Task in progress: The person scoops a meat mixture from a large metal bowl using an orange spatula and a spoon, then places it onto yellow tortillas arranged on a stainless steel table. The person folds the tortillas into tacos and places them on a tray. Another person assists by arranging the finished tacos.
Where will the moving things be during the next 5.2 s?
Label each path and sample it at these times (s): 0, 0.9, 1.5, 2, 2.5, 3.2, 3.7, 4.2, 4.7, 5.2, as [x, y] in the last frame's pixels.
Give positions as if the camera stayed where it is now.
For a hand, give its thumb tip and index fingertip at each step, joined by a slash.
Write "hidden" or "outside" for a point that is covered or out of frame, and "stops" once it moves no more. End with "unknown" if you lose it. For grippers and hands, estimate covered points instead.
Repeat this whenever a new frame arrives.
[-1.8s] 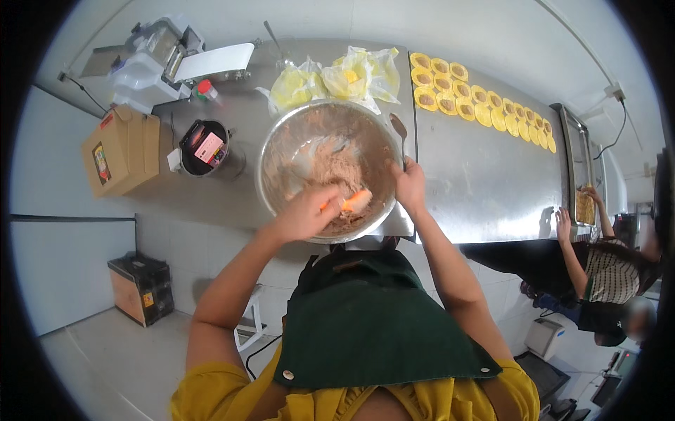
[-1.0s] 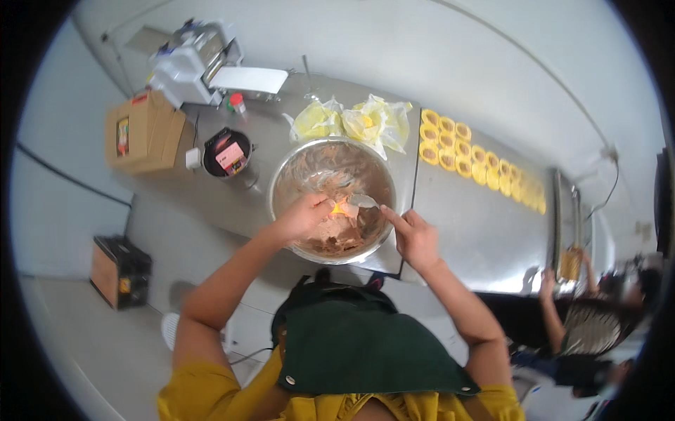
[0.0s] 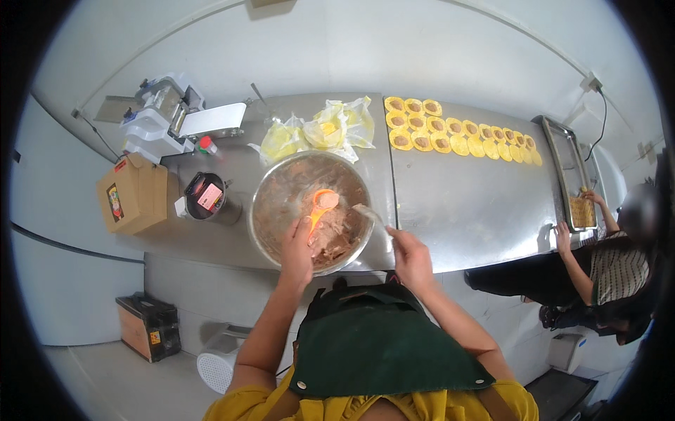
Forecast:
orange measuring scoop: [321, 207] [320, 213] [353, 209] [306, 249] [344, 245] [335, 236] [350, 246] [326, 231] [325, 216] [321, 223]
metal spoon: [377, 220] [466, 166] [405, 203] [376, 190] [378, 186] [376, 188] [377, 190] [364, 195] [351, 218] [350, 210]
left hand: [306, 219]/[316, 225] [312, 230]/[306, 231] [338, 224]/[336, 233] [297, 262]/[295, 266] [341, 255]/[335, 255] [321, 231]/[322, 241] [349, 257]/[345, 255] [309, 228]/[318, 234] [320, 222]/[314, 227] [306, 226]/[316, 226]
right hand: [398, 248]/[390, 226] [465, 179]/[462, 174] [402, 225]/[393, 216] [368, 206]/[371, 215] [366, 202]/[367, 214] [366, 203]/[369, 218] [366, 204]/[372, 221] [378, 207]/[377, 205] [374, 231]/[355, 217] [372, 227]/[357, 210]

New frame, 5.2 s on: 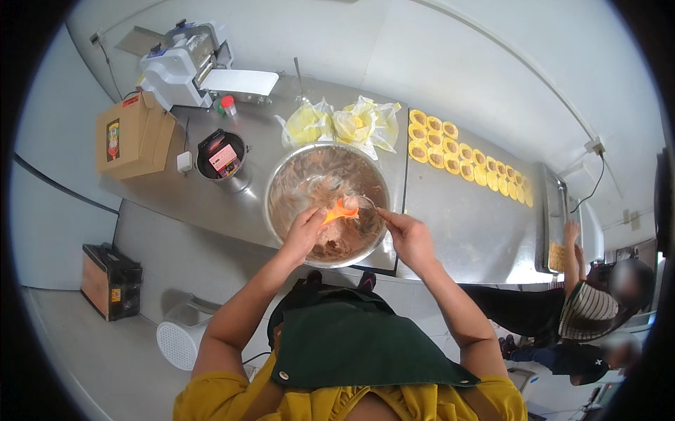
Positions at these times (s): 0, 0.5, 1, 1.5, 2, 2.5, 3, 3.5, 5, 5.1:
orange measuring scoop: [339, 212] [332, 205] [350, 213] [349, 213] [367, 211] [431, 204] [421, 194] [337, 202] [353, 244] [352, 237]
metal spoon: [372, 205] [376, 208] [379, 223] [383, 213] [394, 210] [458, 223] [456, 232] [490, 186] [393, 193] [393, 192]
left hand: [324, 211]/[332, 213] [319, 206]/[327, 211] [338, 227]/[334, 227] [338, 225]/[335, 224] [349, 209]/[357, 223] [421, 208]/[417, 218] [415, 207]/[407, 205] [333, 216]/[331, 215] [341, 251]/[338, 251] [340, 245]/[337, 246]
right hand: [389, 225]/[380, 206] [392, 235]/[384, 213] [395, 240]/[385, 230] [400, 237]/[392, 221] [408, 239]/[404, 218] [464, 247]/[464, 233] [470, 245]/[457, 237] [487, 203]/[487, 194] [383, 206]/[382, 220] [381, 206]/[381, 220]

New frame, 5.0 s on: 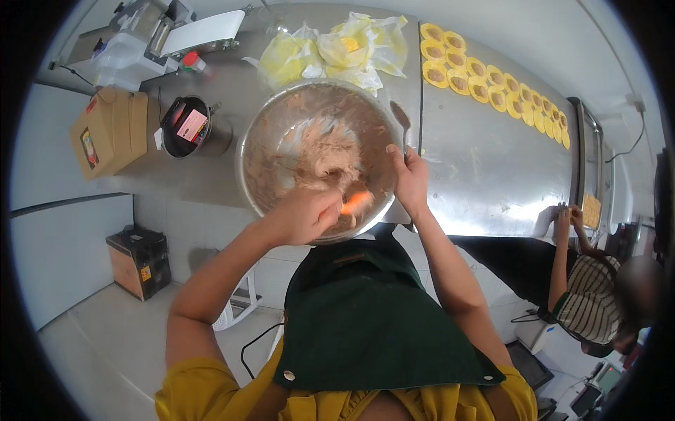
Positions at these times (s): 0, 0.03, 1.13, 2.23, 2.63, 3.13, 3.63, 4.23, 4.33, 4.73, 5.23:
orange measuring scoop: [354, 202] [352, 193] [362, 172] [331, 177] [339, 173] [391, 152] [495, 166] [406, 159] [414, 150] [335, 193] [344, 193]
metal spoon: [405, 127] [405, 126] [409, 119] [374, 174] [376, 183] [434, 170] [506, 186] [515, 138] [459, 159] [396, 120] [403, 119]
left hand: [339, 213]/[337, 212] [338, 206]/[336, 205] [351, 182]/[348, 181] [316, 173]/[322, 183] [327, 179]/[325, 181] [369, 159]/[381, 176] [482, 174]/[472, 176] [399, 181]/[394, 184] [404, 179]/[400, 181] [325, 205]/[319, 204] [340, 201]/[338, 199]
right hand: [392, 146]/[393, 162] [391, 145]/[392, 161] [403, 146]/[410, 145] [420, 198]/[391, 178] [402, 199]/[389, 193] [449, 205]/[448, 186] [524, 195]/[516, 186] [516, 160]/[517, 146] [486, 175]/[482, 162] [389, 143]/[386, 151] [386, 142]/[381, 144]

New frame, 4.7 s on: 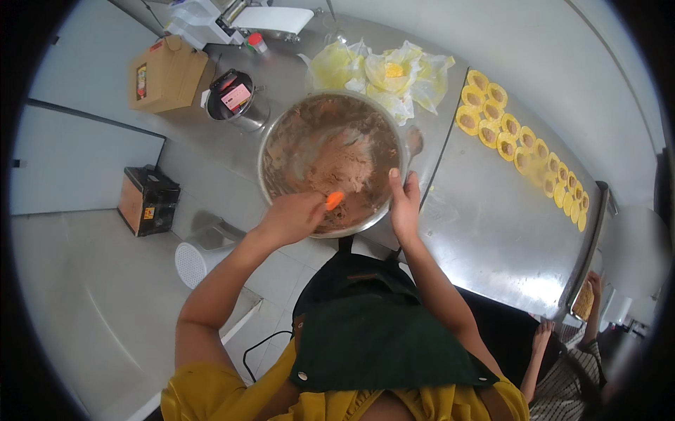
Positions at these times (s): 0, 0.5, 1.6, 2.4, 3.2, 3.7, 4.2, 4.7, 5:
orange measuring scoop: [333, 200] [344, 205] [358, 210] [330, 179] [306, 172] [309, 167] [325, 183] [331, 184] [342, 184]
metal spoon: [411, 154] [418, 155] [415, 152] [370, 188] [378, 181] [373, 179] [368, 176] [373, 184] [377, 198]
left hand: [321, 207]/[317, 204] [337, 209]/[337, 208] [351, 223]/[350, 216] [315, 174]/[323, 182] [293, 177]/[303, 180] [304, 185]/[306, 186] [307, 185]/[317, 189] [316, 195]/[317, 194] [325, 192]/[329, 194]
right hand: [398, 172]/[394, 179] [395, 170]/[391, 171] [394, 167]/[389, 179] [399, 214]/[384, 192] [405, 208]/[392, 186] [401, 181]/[408, 184] [388, 205]/[381, 190] [400, 216]/[390, 195] [394, 217]/[386, 211]

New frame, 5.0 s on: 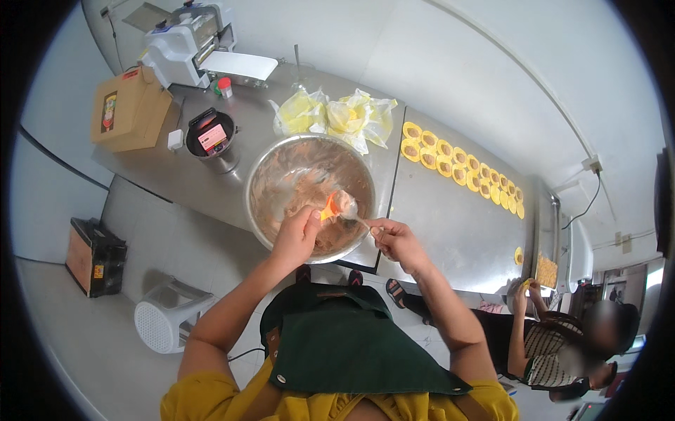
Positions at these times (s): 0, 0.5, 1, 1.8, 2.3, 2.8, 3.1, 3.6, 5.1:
orange measuring scoop: [332, 207] [369, 185] [452, 208] [400, 189] [314, 226] [326, 241] [333, 242] [330, 226] [315, 202]
metal spoon: [358, 218] [399, 216] [460, 227] [423, 201] [383, 199] [382, 198] [381, 199] [382, 198] [340, 210]
left hand: [320, 215]/[319, 219] [352, 192]/[363, 205] [443, 210]/[432, 214] [393, 203]/[399, 193] [305, 234]/[299, 235] [318, 242]/[313, 244] [327, 251]/[325, 250] [322, 232]/[315, 233] [314, 208]/[305, 214]
right hand: [376, 230]/[366, 227] [410, 239]/[410, 223] [475, 237]/[468, 230] [430, 217]/[423, 217] [366, 208]/[358, 208] [365, 207]/[359, 208] [364, 208]/[358, 210] [364, 208]/[357, 211] [362, 222]/[351, 207]

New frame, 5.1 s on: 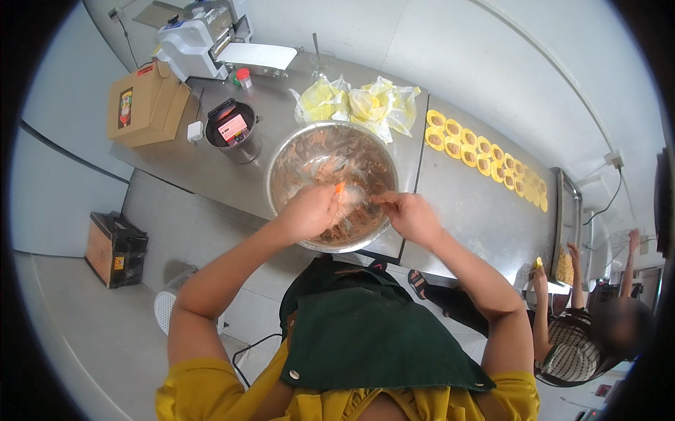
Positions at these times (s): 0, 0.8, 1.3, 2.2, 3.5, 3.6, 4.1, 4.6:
orange measuring scoop: [340, 192] [362, 184] [396, 167] [329, 200] [367, 229] [368, 232] [365, 211] [368, 223]
metal spoon: [365, 200] [407, 193] [491, 195] [392, 200] [401, 187] stops
left hand: [338, 198]/[329, 204] [347, 190]/[346, 201] [386, 186]/[380, 187] [323, 210]/[317, 222] [366, 240]/[357, 243] [363, 243]/[354, 246] [356, 217]/[351, 218] [363, 235]/[355, 235]
right hand: [387, 213]/[375, 197] [424, 224]/[420, 212] [505, 217]/[499, 208] [391, 215]/[397, 224] [387, 194]/[380, 201] stops

